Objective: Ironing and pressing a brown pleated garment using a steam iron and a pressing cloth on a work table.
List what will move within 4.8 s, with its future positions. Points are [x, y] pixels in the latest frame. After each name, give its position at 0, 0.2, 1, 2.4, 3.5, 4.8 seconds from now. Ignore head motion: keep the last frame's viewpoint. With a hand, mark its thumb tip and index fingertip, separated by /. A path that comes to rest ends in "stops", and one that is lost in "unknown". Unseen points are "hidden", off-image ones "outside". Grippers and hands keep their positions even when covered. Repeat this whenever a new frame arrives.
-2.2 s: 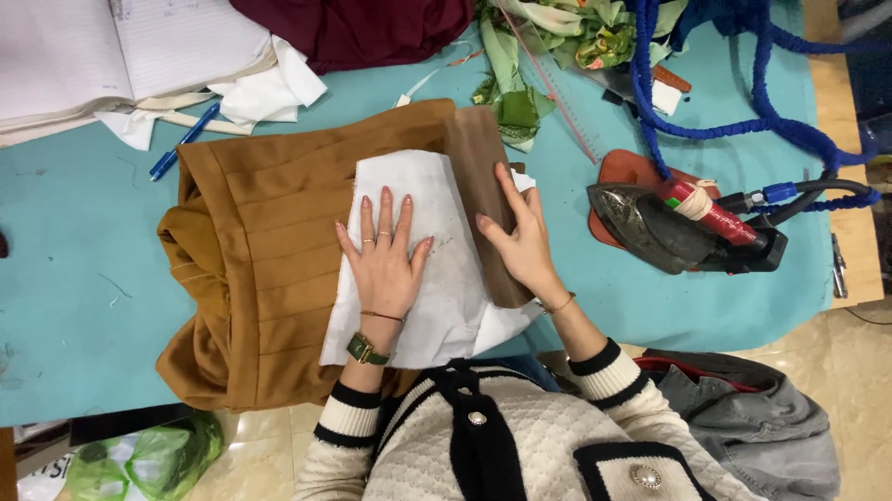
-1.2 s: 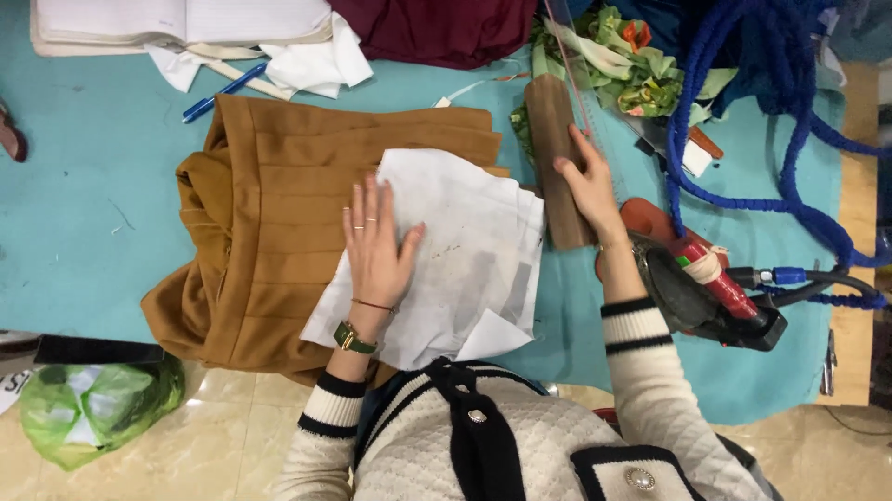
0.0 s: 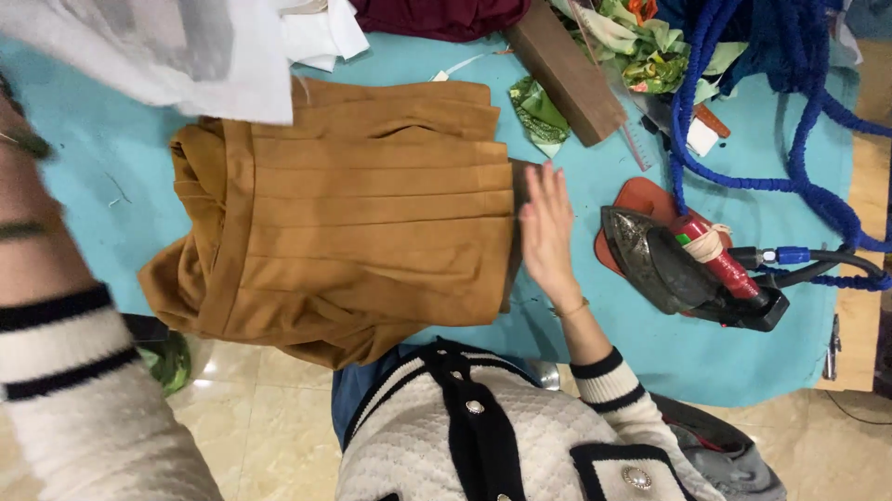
brown pleated garment: [348, 216] [348, 216] [341, 216] [326, 195] [348, 182] [345, 187]
white pressing cloth: [160, 49] [116, 71] stops
left hand: [246, 86]/[203, 60] [250, 129]/[188, 85] [225, 212]/[217, 215] [416, 340]/[418, 324] [402, 235]/[393, 213] [424, 212]/[412, 214]
right hand: [526, 205]/[529, 167] [451, 212]/[460, 164] [477, 222]/[484, 182] [457, 231]/[462, 224] [500, 242]/[521, 203] [494, 202]/[502, 205]

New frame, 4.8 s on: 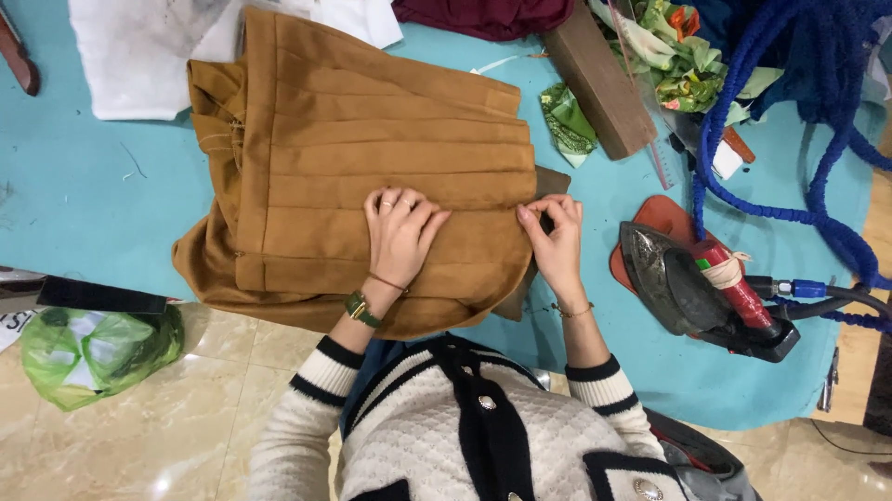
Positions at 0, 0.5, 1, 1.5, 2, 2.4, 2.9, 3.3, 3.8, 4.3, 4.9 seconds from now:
left hand: [448, 214]/[435, 215] [420, 344]/[412, 327] [494, 355]/[488, 352] [291, 209]/[241, 190] [371, 215]/[351, 183] [453, 226]/[449, 185] [479, 222]/[476, 200] [493, 216]/[488, 215] [484, 211]/[477, 197] [516, 246]/[513, 193] [510, 234]/[506, 186]
right hand: [520, 210]/[527, 214] [516, 202]/[530, 213] [517, 197]/[532, 210] [525, 197]/[525, 195] [476, 219]/[473, 206] [524, 185]/[526, 195] [521, 214]/[528, 194] [510, 218]/[515, 205] [512, 199]/[532, 204] [537, 182]/[534, 165] [515, 203]/[511, 167]

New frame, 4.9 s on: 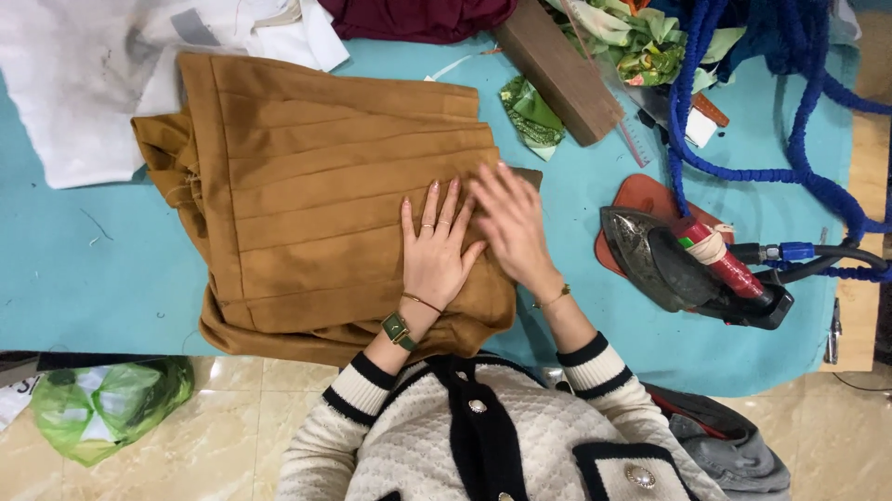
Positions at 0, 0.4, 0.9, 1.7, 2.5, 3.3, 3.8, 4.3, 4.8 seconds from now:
white pressing cloth: [98, 86] [98, 86] [98, 86] [98, 86] [129, 66] [433, 233] [445, 234] [451, 213] [425, 207]
left hand: [488, 240]/[475, 193] [372, 227]/[352, 187] [424, 237]/[401, 229] outside [61, 94]/[10, 71] [480, 216]/[473, 206] [413, 169]/[386, 156] [414, 100]/[409, 108] [509, 225]/[501, 177]
right hand: [485, 211]/[476, 175] [480, 210]/[477, 169] [480, 211]/[480, 170] [478, 214]/[481, 171] [491, 204]/[485, 167] [512, 210]/[514, 171] [547, 229]/[558, 185] [525, 205]/[541, 162] [524, 197]/[544, 154]

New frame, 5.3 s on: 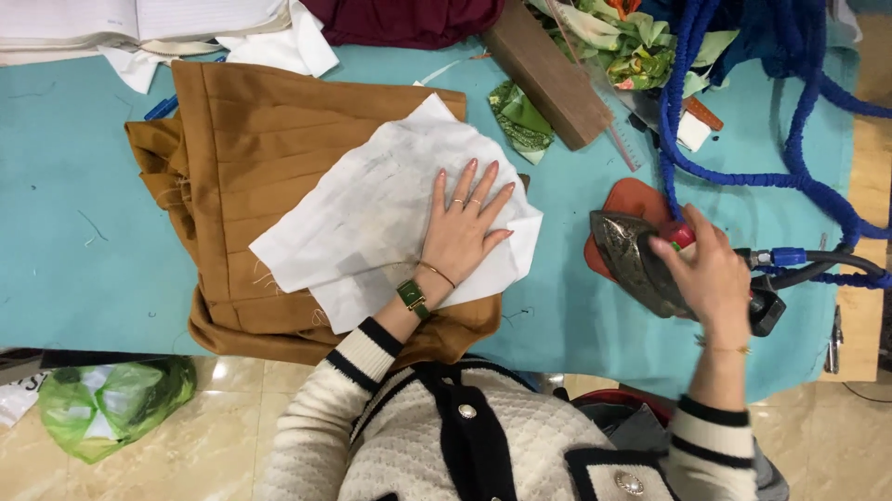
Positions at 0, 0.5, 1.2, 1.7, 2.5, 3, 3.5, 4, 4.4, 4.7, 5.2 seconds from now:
white pressing cloth: [397, 220] [397, 220] [392, 235] [392, 221] [397, 228] [391, 222] [402, 237] [391, 219] stops
steam iron with red handle: [680, 273] [644, 264] [464, 203] [548, 222] [467, 205] [545, 219] [411, 189] [534, 229] [530, 184] [503, 167] [578, 236]
left hand: [511, 230]/[513, 184] [398, 255]/[384, 217] [327, 272]/[291, 248] [283, 245]/[263, 248] [268, 237]/[258, 246] [267, 242]/[259, 247] stops
right hand: [654, 239]/[688, 208] [643, 241]/[654, 230] [420, 212]/[452, 182] [517, 224]/[546, 197] [423, 225]/[450, 182] [512, 219]/[548, 195] [362, 197]/[393, 156] [501, 252]/[535, 219] [500, 179]/[536, 156] [464, 152]/[500, 133] [555, 241]/[585, 219]

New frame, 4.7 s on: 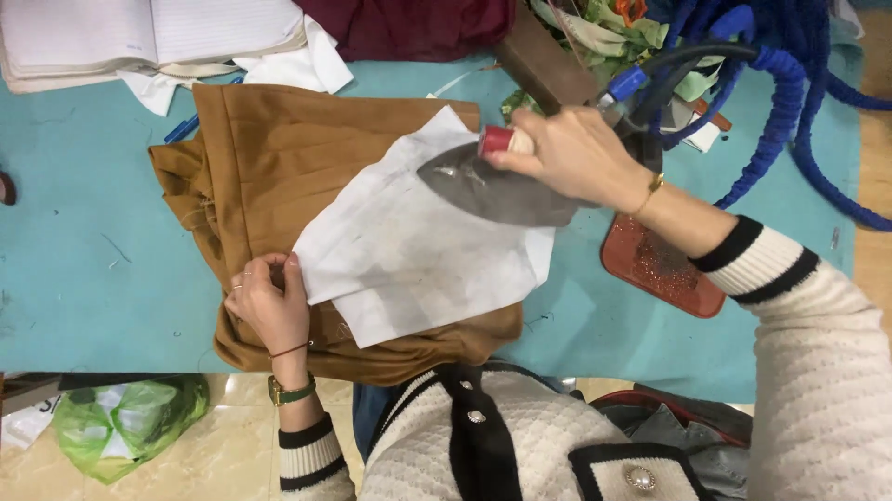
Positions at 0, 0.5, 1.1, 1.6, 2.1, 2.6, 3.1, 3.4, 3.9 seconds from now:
white pressing cloth: [418, 234] [413, 230] [421, 233] [422, 233] [415, 233] [407, 241] [406, 236] [419, 235] [142, 107]
wooden clapper block: [548, 70] [548, 70] [548, 70] [550, 68] [537, 176] [472, 191] [487, 189] [544, 163] [548, 120]
steam iron with red handle: [530, 178] [596, 244] [687, 273] stops
left hand: [294, 260]/[286, 266] [294, 261]/[285, 263] [293, 255]/[286, 259] [295, 261]/[288, 263] [298, 262]/[287, 263] [296, 261]/[289, 266] [297, 264]/[289, 266] [276, 261]/[279, 262] outside
right hand: [490, 164]/[523, 144] [580, 248]/[608, 225] [703, 242]/[709, 251] [547, 109]/[566, 65] [524, 204]/[547, 146] [457, 226]/[468, 174] [472, 226]/[484, 171] [526, 176]/[553, 125] [533, 137]/[552, 93]

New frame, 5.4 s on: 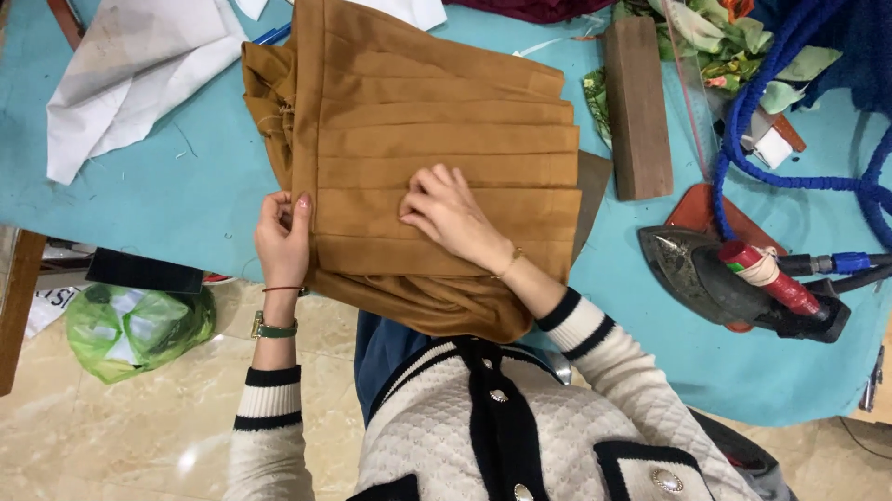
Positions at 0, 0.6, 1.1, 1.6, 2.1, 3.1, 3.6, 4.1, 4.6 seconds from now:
brown pleated garment: [418, 167] [443, 154] [453, 127] [435, 141] [428, 150] [485, 194] [463, 223] [463, 218] [483, 173]
dark olive pressing pad: [591, 195] [591, 195] [591, 195] [564, 237] [557, 246] [630, 151] [600, 195] [583, 239] [583, 239]
left hand: [305, 200]/[296, 200] [289, 159]/[288, 160] outside [415, 319]/[414, 295] [362, 288]/[366, 280] [387, 254]/[327, 233] [297, 212]/[301, 233] [273, 107]/[301, 153] [291, 136]/[318, 113]
right hand: [403, 223]/[414, 219] [566, 202]/[582, 200] [626, 98]/[632, 98] [589, 228]/[580, 217] [564, 232]/[557, 227] [575, 197]/[550, 196] [581, 204]/[560, 207] [583, 129]/[584, 130] [657, 87]/[648, 93]

